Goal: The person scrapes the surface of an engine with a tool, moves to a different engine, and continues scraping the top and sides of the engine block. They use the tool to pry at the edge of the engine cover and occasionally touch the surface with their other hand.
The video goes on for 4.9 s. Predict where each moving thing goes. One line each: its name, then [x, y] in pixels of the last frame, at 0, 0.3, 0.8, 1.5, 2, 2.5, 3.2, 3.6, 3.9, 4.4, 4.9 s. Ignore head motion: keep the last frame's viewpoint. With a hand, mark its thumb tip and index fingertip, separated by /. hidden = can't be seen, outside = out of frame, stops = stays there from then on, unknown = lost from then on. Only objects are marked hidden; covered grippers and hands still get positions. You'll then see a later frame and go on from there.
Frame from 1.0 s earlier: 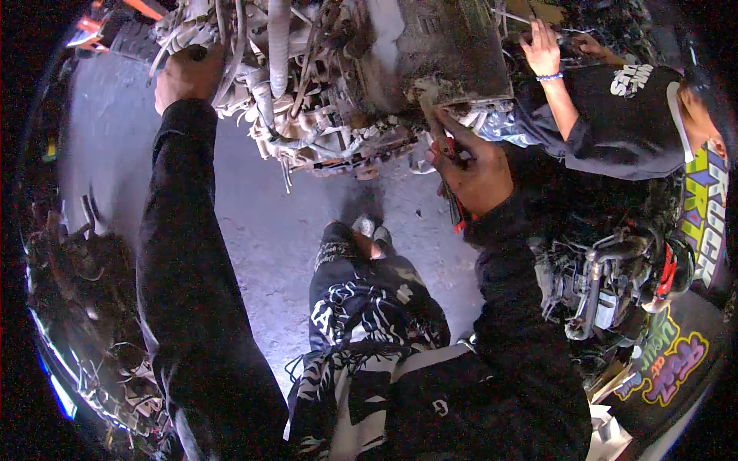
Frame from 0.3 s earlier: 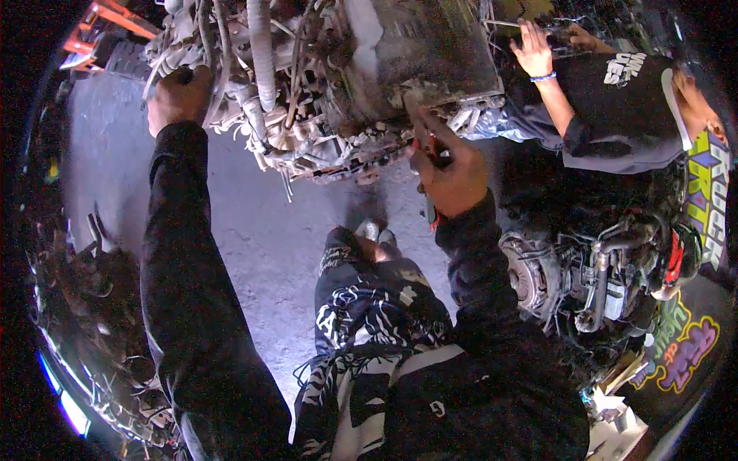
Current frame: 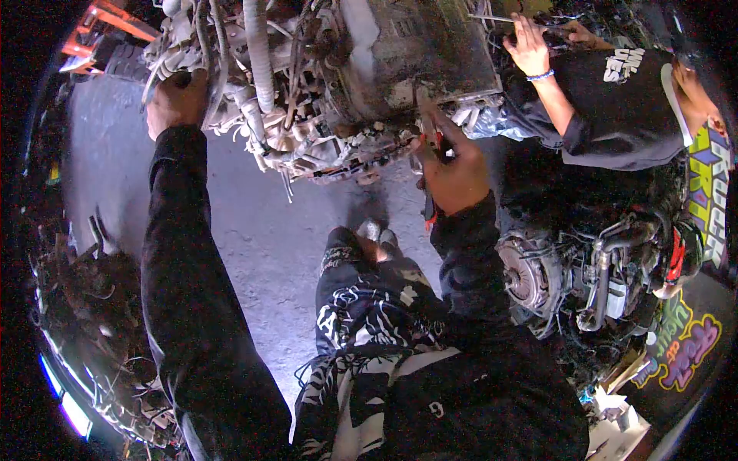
red and black utility knife: [429, 158] [417, 155] [420, 162] [412, 165] [416, 165] [417, 166] [454, 165] [448, 157] [442, 150] [443, 147] [440, 156]
right hand: [409, 148]/[419, 110] [407, 142]/[421, 105] [413, 143]/[423, 107] [407, 148]/[412, 114] [405, 155]/[413, 113] [406, 156]/[413, 119] [428, 148]/[423, 116] [423, 146]/[421, 113] [419, 139]/[415, 107] [425, 141]/[419, 108] [434, 166]/[437, 136]

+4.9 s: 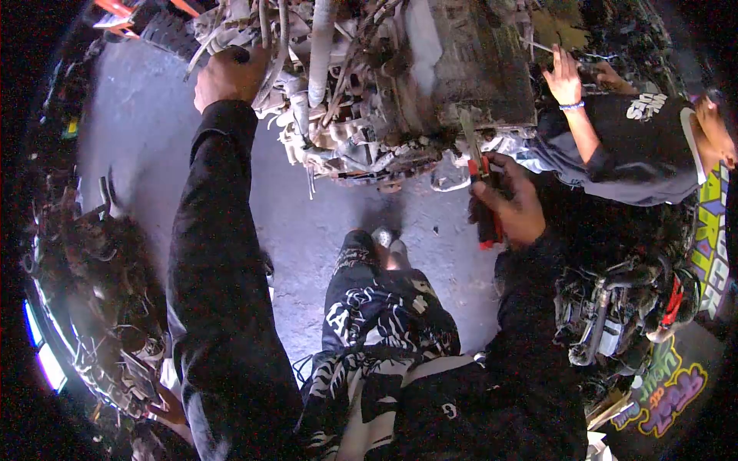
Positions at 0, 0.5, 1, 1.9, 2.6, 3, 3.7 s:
red and black utility knife: [480, 179] [479, 181] [479, 167] [483, 160] [491, 167] [493, 164] [478, 173]
right hand: [474, 187]/[479, 159] [484, 206]/[486, 169] [485, 187]/[475, 155] [497, 185]/[484, 149] [501, 182]/[485, 147] [502, 178]/[489, 143] [480, 177]/[477, 153]

